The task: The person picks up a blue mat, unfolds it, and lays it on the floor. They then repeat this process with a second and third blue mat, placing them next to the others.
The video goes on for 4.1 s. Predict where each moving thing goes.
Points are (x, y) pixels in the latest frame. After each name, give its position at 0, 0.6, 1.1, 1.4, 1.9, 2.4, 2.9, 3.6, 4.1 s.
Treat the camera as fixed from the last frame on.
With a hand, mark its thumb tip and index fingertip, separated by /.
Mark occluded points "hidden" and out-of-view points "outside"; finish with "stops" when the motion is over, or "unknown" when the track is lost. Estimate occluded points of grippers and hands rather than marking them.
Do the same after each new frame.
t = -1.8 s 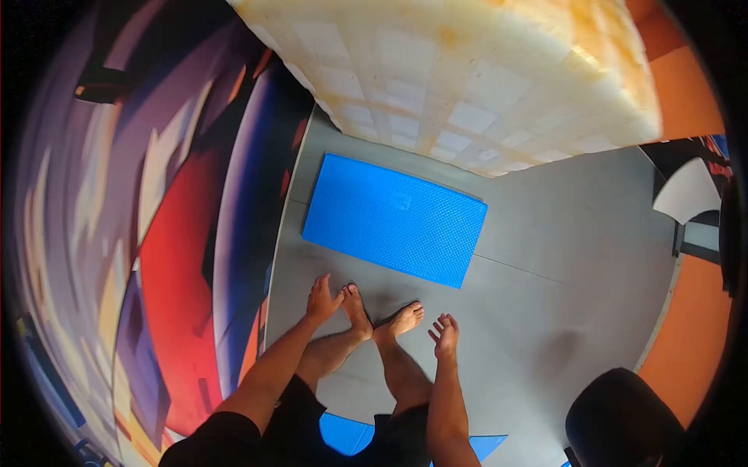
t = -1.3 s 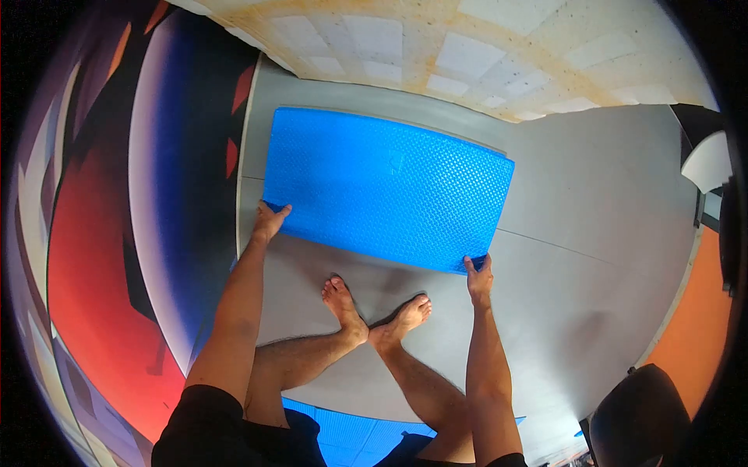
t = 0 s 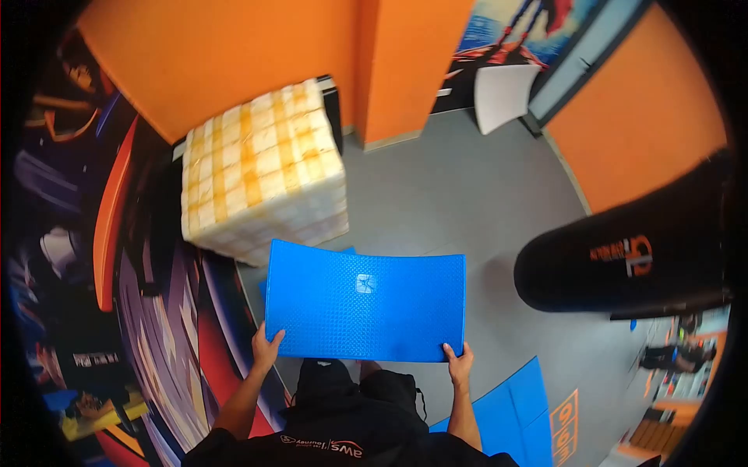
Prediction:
blue folding foam mat: (366, 306) (402, 340) (442, 414) (457, 445) (460, 464) (453, 449) (439, 457) (411, 463) (442, 444)
left hand: (282, 331)/(274, 320) (298, 305)/(298, 295) (390, 352)/(394, 340) (439, 391)/(445, 380) (483, 414)/(487, 406) (502, 396)/(505, 391) (495, 404)/(500, 400) (466, 411)/(473, 406) (496, 381)/(499, 377)
right hand: (444, 347)/(451, 341) (431, 435)/(443, 431) outside outside outside outside outside outside outside

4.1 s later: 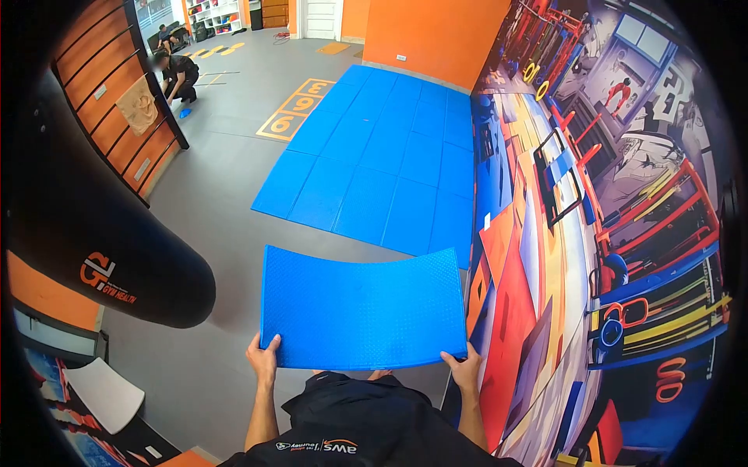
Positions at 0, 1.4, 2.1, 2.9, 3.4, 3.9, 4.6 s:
blue folding foam mat: (365, 314) (346, 312) (349, 301) (352, 294) (342, 295) (340, 296) (335, 293)
left hand: (277, 336)/(272, 332) (283, 336)/(279, 335) (299, 308)/(294, 300) (311, 293)/(307, 282) (321, 303)/(313, 292) (319, 311)/(317, 297) (319, 294)/(313, 277)
right hand: (443, 353)/(454, 346) (416, 329)/(429, 313) (394, 331)/(402, 324) (386, 314)/(402, 303) (354, 334)/(367, 327) (357, 324)/(371, 314) (353, 317)/(360, 314)

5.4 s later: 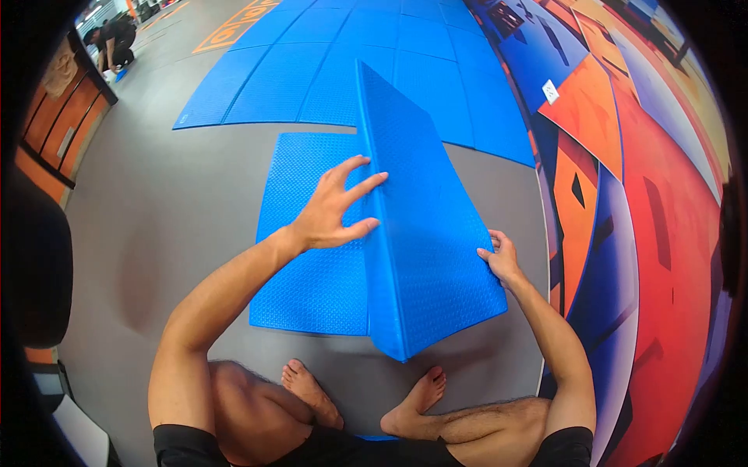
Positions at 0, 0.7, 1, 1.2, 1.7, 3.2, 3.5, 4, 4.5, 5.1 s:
blue folding foam mat: (386, 228) (405, 243) (411, 240) (405, 239) (393, 243) (399, 225) (397, 224) (381, 227) (377, 230) (396, 223)
left hand: (371, 221)/(383, 177) (447, 264)/(457, 228) (453, 265)/(460, 231) (446, 268)/(450, 234) (358, 275)/(365, 246) (277, 268)/(264, 261) (273, 253)/(257, 248) (272, 220)/(260, 213) (331, 218)/(333, 195) (328, 277)/(332, 246)
right hand: (478, 250)/(486, 232) (506, 306)/(518, 292) (478, 288)/(490, 286) (465, 270)/(481, 256) (444, 327)/(459, 291) (452, 290)/(466, 249) (456, 285)/(466, 249) (397, 257)/(381, 220) (346, 224)/(325, 197) (366, 235)/(359, 224)

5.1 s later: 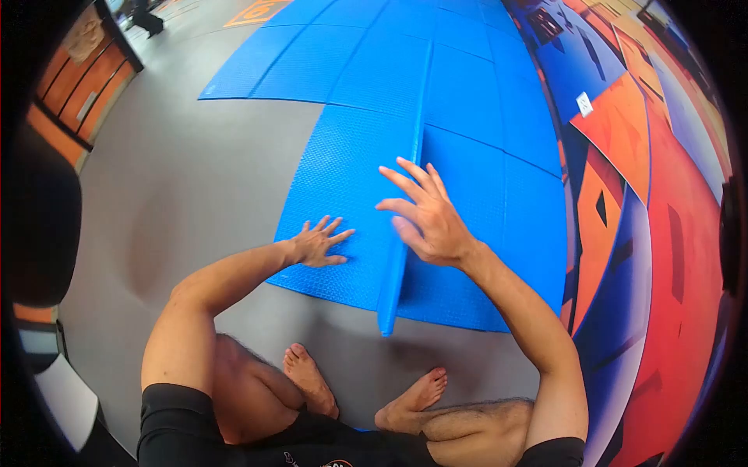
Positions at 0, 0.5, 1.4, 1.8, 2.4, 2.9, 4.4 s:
blue folding foam mat: (423, 216) (414, 217) (372, 204) (353, 198) stops
left hand: (345, 263)/(352, 231) (308, 281)/(318, 243) (272, 268)/(283, 238) (265, 260)/(275, 232) (297, 237)/(293, 222) (302, 250)/(306, 209) (286, 241)/(279, 212)
right hand: (394, 224)/(388, 211) (396, 237)/(399, 225) (336, 231)/(339, 218) (305, 235)/(315, 219) (298, 235)/(303, 215) (330, 226)/(316, 192) (418, 290)/(436, 246)

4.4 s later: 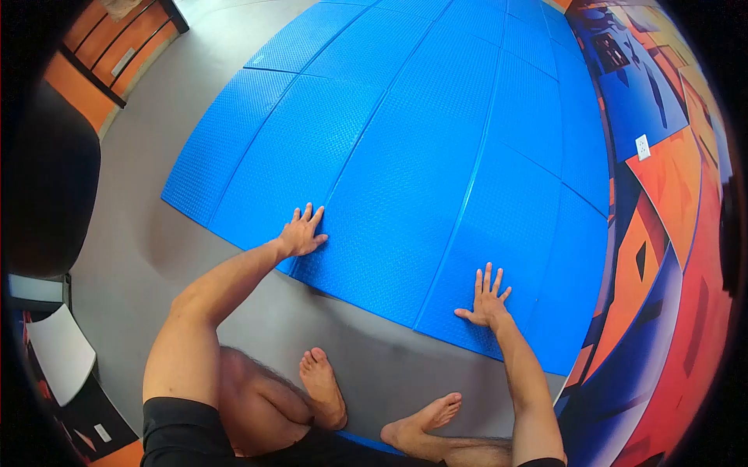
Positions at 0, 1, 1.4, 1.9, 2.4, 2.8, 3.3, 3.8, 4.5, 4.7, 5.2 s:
blue folding foam mat: (400, 201) (404, 202) (406, 202) (398, 176) stops
blue folding foam mat: (372, 444) (372, 444) (372, 444) (372, 444) (372, 444) (372, 444) (372, 444) (372, 444) (377, 446) (376, 446) (338, 455)
left hand: (324, 239)/(320, 206) (335, 257)/(326, 209) (333, 274)/(325, 213) (334, 271)/(326, 206) (332, 268)/(327, 208) (326, 259)/(326, 198) (247, 347)/(233, 325) (313, 458)/outside (352, 462)/outside (349, 464)/outside outside
right hand: (454, 314)/(481, 271) (451, 312)/(481, 269) (457, 260)/(476, 238) (458, 194)/(474, 176) (458, 192)/(473, 173) (458, 192)/(471, 173) (429, 162)/(449, 156) (244, 333)/(230, 327) (326, 430)/(293, 423) (324, 430)/(297, 421) (287, 428)/(272, 417)

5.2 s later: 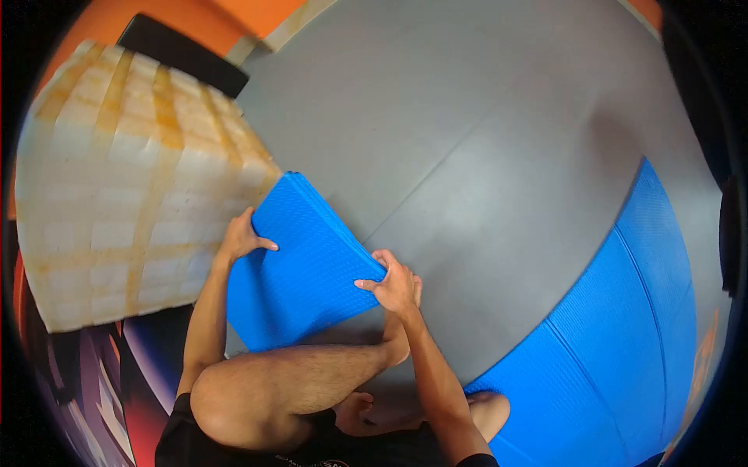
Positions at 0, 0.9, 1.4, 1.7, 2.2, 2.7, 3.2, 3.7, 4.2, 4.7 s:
blue folding foam mat: (298, 271) (633, 412) outside hidden hidden hidden hidden hidden hidden hidden
left hand: (276, 248)/(259, 213) (586, 291)/(615, 232) (639, 290)/(659, 242) unknown
right hand: (357, 283)/(375, 259) (570, 444)/(588, 446) outside unknown

